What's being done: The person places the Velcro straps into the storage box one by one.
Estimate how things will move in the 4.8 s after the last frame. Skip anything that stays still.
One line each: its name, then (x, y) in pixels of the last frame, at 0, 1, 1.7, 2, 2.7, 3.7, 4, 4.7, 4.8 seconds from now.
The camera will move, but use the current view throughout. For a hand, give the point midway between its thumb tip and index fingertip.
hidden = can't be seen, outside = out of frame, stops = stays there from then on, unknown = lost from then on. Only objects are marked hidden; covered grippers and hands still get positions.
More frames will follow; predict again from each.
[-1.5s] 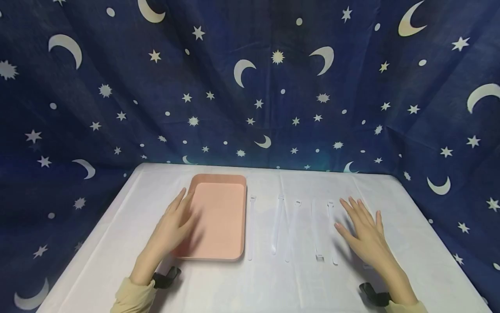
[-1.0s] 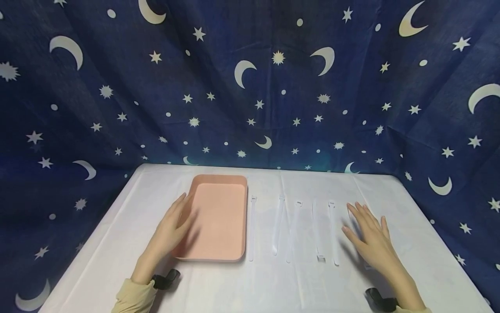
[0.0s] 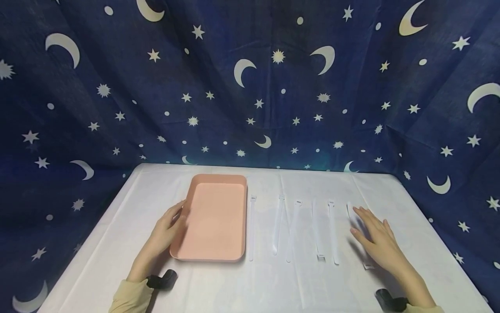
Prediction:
right hand: (356, 219) (358, 220) (357, 216) (358, 213) (355, 209) (358, 211) (357, 211) (360, 207) (359, 206)

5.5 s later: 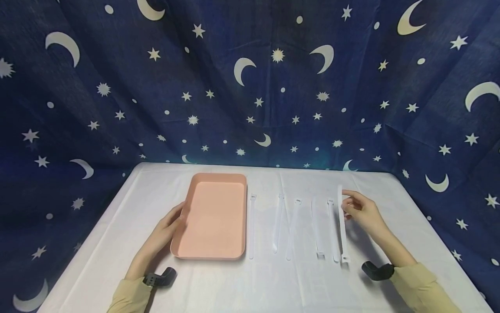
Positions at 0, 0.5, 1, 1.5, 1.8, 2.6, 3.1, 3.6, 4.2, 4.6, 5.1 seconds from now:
white Velcro strap: (342, 224) (326, 223) (305, 220) (285, 219) (274, 219) (246, 212) (228, 209) (213, 208) (203, 209) (196, 213) (193, 215)
right hand: (345, 199) (328, 197) (308, 195) (288, 194) (276, 193) (249, 188) (231, 187) (216, 187) (208, 191) (200, 195) (199, 198)

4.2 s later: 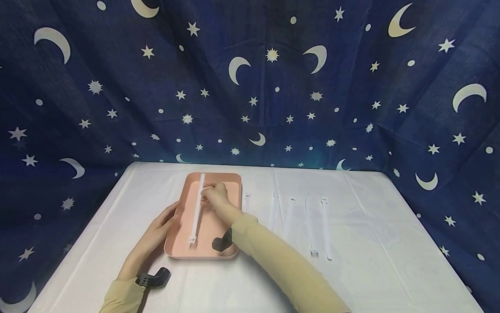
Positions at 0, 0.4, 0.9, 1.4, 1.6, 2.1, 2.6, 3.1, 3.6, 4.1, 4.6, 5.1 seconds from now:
white Velcro strap: (198, 209) (190, 213) (188, 215) (186, 219) stops
right hand: (202, 191) (195, 195) (193, 198) (192, 200) (192, 200) (193, 200) (196, 202) (204, 206) (216, 208) (230, 215) (248, 218) (269, 214)

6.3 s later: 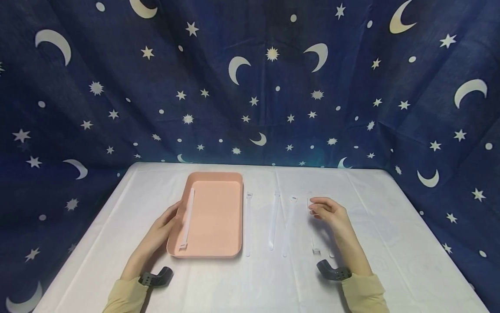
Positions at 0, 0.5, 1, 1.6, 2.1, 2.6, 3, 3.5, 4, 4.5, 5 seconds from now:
right hand: (314, 204) (324, 204) (333, 200) (336, 196) (333, 195) (331, 197) (331, 197) (331, 198) (333, 196) (334, 194) (334, 192)

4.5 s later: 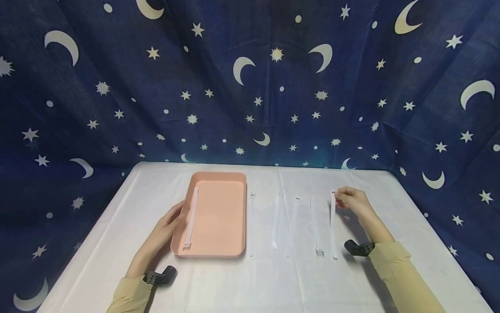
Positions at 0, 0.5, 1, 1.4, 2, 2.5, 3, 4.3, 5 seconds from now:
white Velcro strap: (333, 225) (334, 224) (336, 221) (337, 214) (332, 206) (307, 202) (279, 201) (219, 208) (206, 214)
right hand: (338, 194) (337, 192) (341, 190) (346, 182) (341, 172) (317, 168) (286, 167) (228, 175) (215, 184)

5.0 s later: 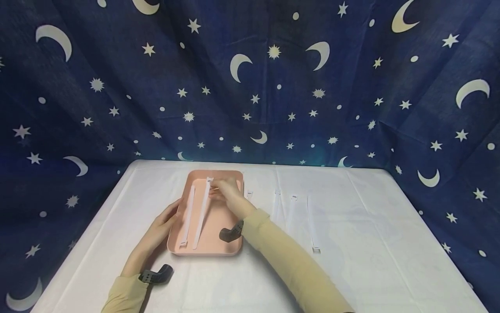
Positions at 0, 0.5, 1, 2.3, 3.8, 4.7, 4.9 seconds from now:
right hand: (212, 183) (205, 186) (204, 190) (209, 187) (247, 202) (285, 207) (293, 208)

